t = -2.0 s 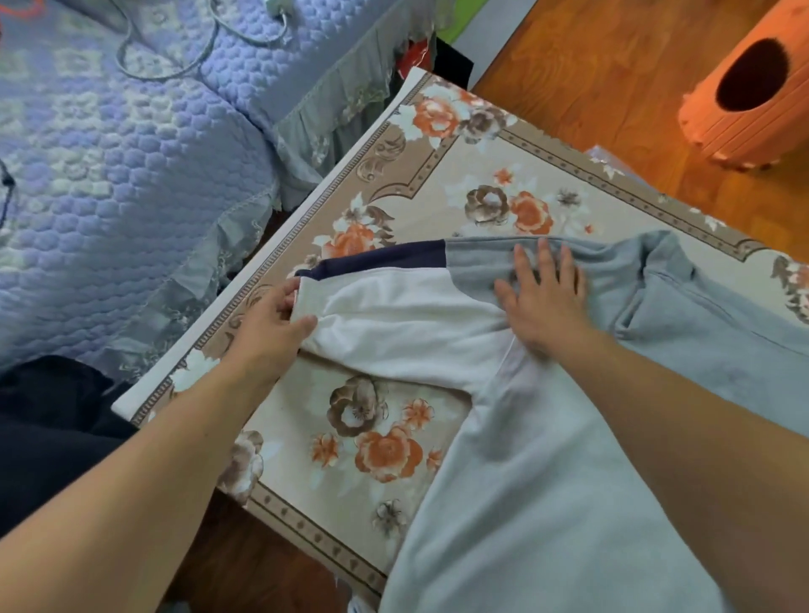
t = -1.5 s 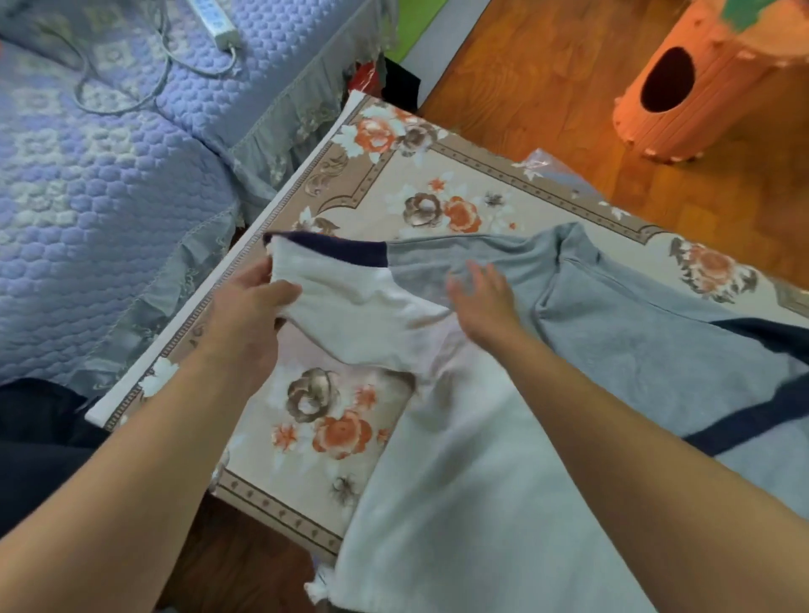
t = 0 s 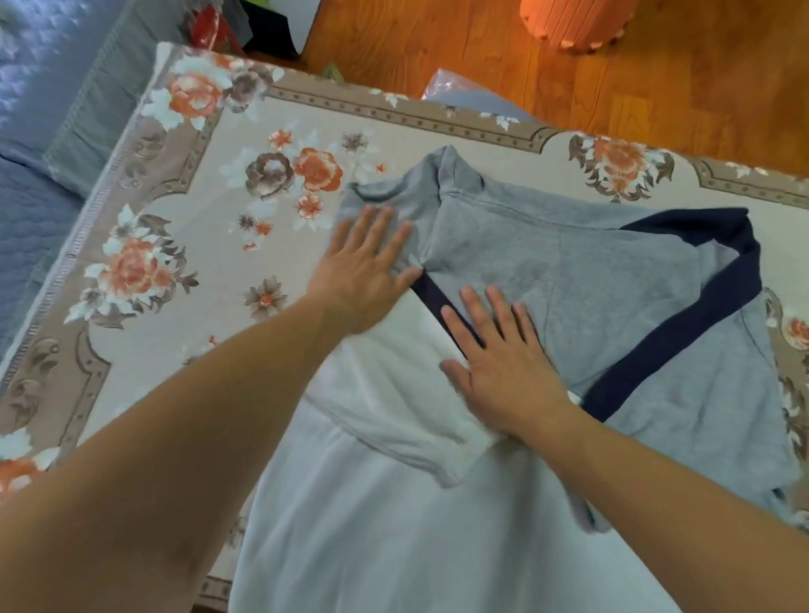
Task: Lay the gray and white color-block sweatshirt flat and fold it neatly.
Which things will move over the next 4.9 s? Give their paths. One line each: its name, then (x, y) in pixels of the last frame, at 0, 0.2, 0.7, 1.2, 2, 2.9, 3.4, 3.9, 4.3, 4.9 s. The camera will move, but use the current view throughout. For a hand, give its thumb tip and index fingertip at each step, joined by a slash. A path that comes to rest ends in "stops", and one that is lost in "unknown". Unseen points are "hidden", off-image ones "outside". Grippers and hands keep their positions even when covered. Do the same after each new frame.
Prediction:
gray and white color-block sweatshirt: (506, 449) (514, 442) (522, 419) (512, 417) (482, 441) (502, 473) (570, 454) (567, 439) (560, 418) (570, 425)
left hand: (423, 263)/(411, 215) (416, 260)/(404, 212) (279, 497)/(236, 448) (289, 526)/(249, 484) (266, 547)/(254, 562) outside/(315, 605) outside/(518, 525) (486, 469)/(479, 404) (512, 358)/(501, 310) (506, 423)/(501, 372)
right hand: (446, 356)/(451, 304) (447, 356)/(453, 302) (438, 405)/(440, 350) (500, 426)/(508, 414) (335, 288)/(342, 286) (403, 212)/(412, 194) (551, 268)/(543, 251) (526, 212)/(526, 208) (560, 223)/(565, 183) (493, 203)/(512, 160)

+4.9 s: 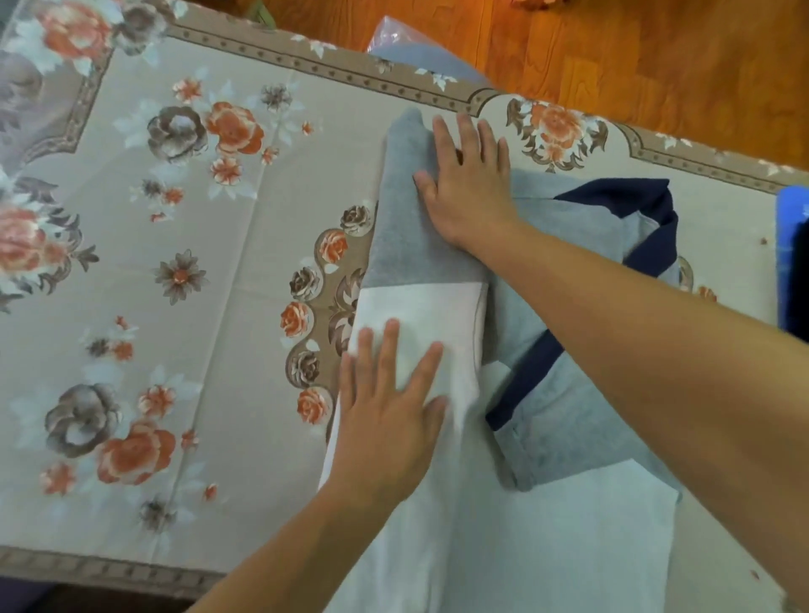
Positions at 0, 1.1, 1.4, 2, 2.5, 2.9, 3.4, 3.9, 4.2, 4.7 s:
gray and white color-block sweatshirt: (493, 392) (510, 401) (522, 399) (552, 412) (563, 418) (574, 412) (466, 373) (470, 380) (476, 374) (470, 385)
left hand: (434, 393)/(431, 344) (502, 364)/(486, 303) (538, 348)/(513, 287) (623, 315)/(616, 294) (670, 267)/(680, 265) (713, 223)/(680, 240) (499, 237)/(498, 211) (494, 276)/(465, 273) (471, 401)/(452, 402) (444, 501)/(428, 497)
right hand: (425, 171)/(445, 125) (628, 343)/(665, 311) (652, 373)/(685, 340) (696, 391)/(718, 361) (681, 423)/(686, 424) (664, 434)/(690, 407) (463, 438)/(471, 363) (503, 466)/(490, 423) (562, 563)/(543, 517) (458, 584)/(432, 550)

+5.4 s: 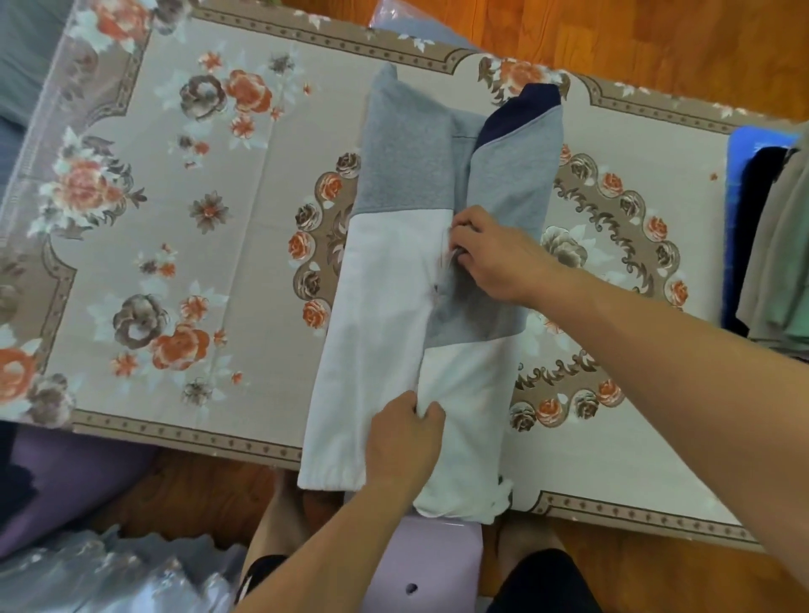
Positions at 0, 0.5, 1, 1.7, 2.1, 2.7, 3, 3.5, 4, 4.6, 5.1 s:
gray and white color-block sweatshirt: (436, 291) (437, 288) (436, 278) (440, 277) (444, 283) (445, 277) (437, 288) (428, 292) (428, 288) (431, 284) (428, 302)
left hand: (432, 404)/(418, 430) (410, 408)/(399, 396) (469, 296)/(463, 255) (456, 242)/(452, 210) (468, 220)/(447, 172) (464, 222)/(444, 173) (468, 226)/(443, 177) (403, 386)/(422, 336) (338, 490)/(382, 436) (332, 472)/(384, 438) (351, 492)/(398, 458)
right hand: (458, 253)/(455, 247) (457, 263)/(467, 216) (511, 138)/(487, 99) (470, 129)/(469, 114) (485, 150)/(481, 131) (454, 149)/(453, 114) (444, 156)/(442, 123) (432, 348)/(438, 306) (468, 527)/(452, 441) (473, 488)/(439, 433) (460, 515)/(427, 447)

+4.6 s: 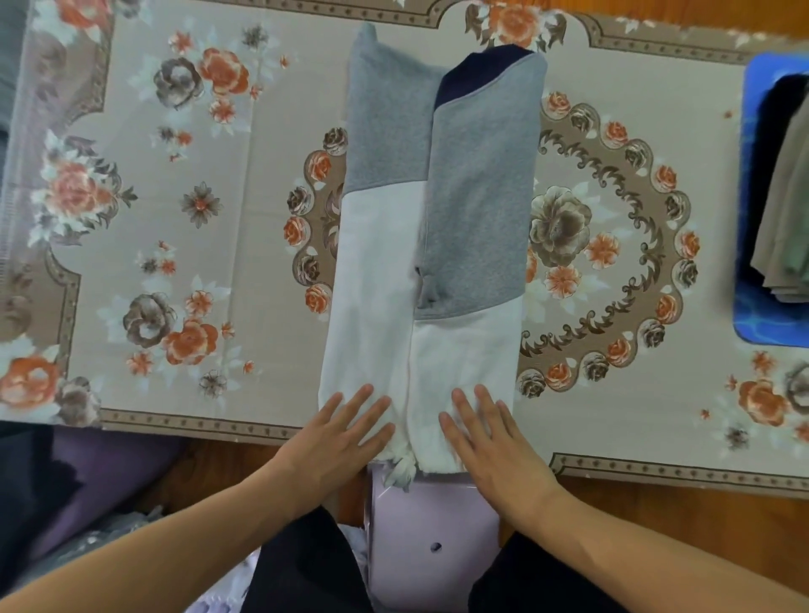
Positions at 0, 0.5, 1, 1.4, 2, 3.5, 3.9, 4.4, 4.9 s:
gray and white color-block sweatshirt: (430, 259) (428, 277) (438, 266) (436, 264) (437, 261) (436, 258) (433, 253) (436, 253) (434, 247)
left hand: (349, 449)/(396, 414) (368, 467)/(410, 432) (385, 274)/(407, 260) (372, 264)/(361, 219) (438, 284)/(433, 221) (392, 310)/(417, 280) (420, 291)/(430, 274) (440, 297)/(434, 295) (409, 299)/(402, 310)
right hand: (486, 454)/(449, 405) (474, 480)/(438, 420) (504, 287)/(500, 296) (491, 264)/(498, 236) (488, 213)/(500, 200) (480, 294)/(442, 313) (472, 264)/(447, 239) (444, 322)/(449, 315) (472, 319)/(461, 322)

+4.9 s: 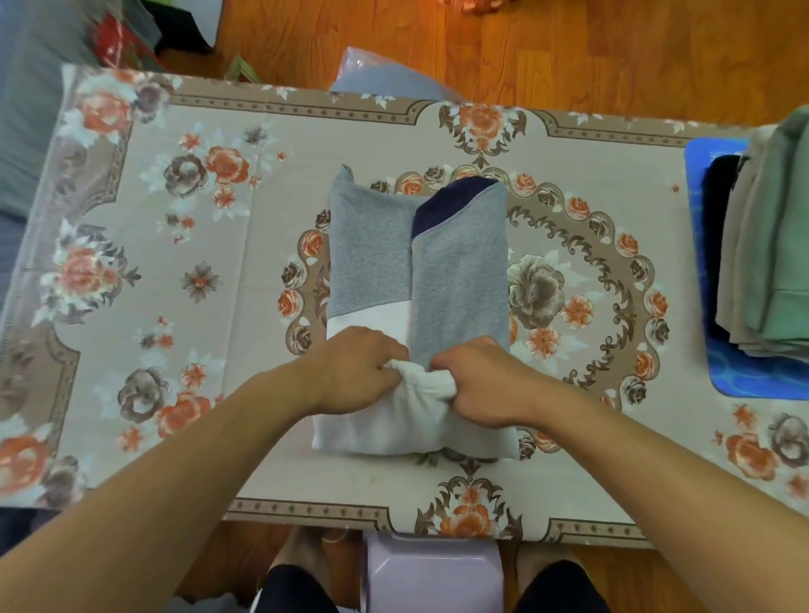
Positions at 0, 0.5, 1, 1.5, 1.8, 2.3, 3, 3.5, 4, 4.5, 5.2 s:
gray and white color-block sweatshirt: (417, 322) (428, 272) (430, 271) (420, 265) (416, 265) (422, 262) (429, 263) (440, 288) (687, 403) outside outside
left hand: (395, 374)/(389, 385) (403, 172)/(394, 186) (434, 246)/(425, 212) (366, 173)/(346, 174) (343, 181)/(342, 172) (337, 182)/(339, 187) (402, 239)/(381, 203) (381, 254)/(373, 257) (603, 341)/(593, 348) outside outside
right hand: (457, 388)/(446, 392) (474, 214)/(468, 202) (470, 202)/(476, 150) (458, 232)/(470, 202) (457, 231)/(470, 200) (478, 219)/(493, 191) (470, 242)/(492, 206) (506, 267)/(508, 283) (766, 373)/(758, 373) outside outside

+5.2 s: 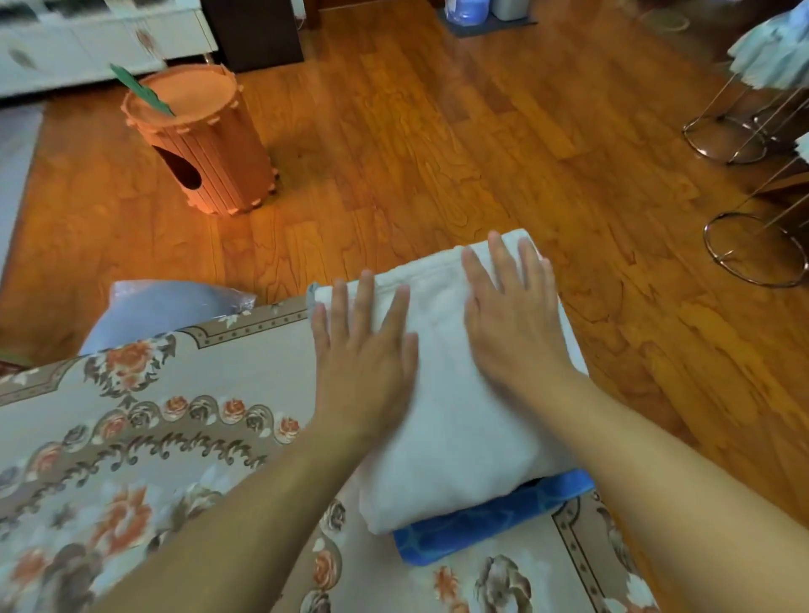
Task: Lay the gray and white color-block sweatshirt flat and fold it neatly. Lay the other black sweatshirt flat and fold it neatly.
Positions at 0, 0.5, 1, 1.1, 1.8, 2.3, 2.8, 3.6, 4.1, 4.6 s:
gray and white color-block sweatshirt: (449, 386) (448, 383) (431, 397) stops
left hand: (405, 332)/(397, 286) (408, 308)/(385, 273) (276, 395)/(252, 342) (182, 512)/(173, 453) unknown
right hand: (481, 297)/(477, 250) (463, 277)/(481, 235) (371, 344)/(388, 289) (259, 411)/(277, 345) unknown

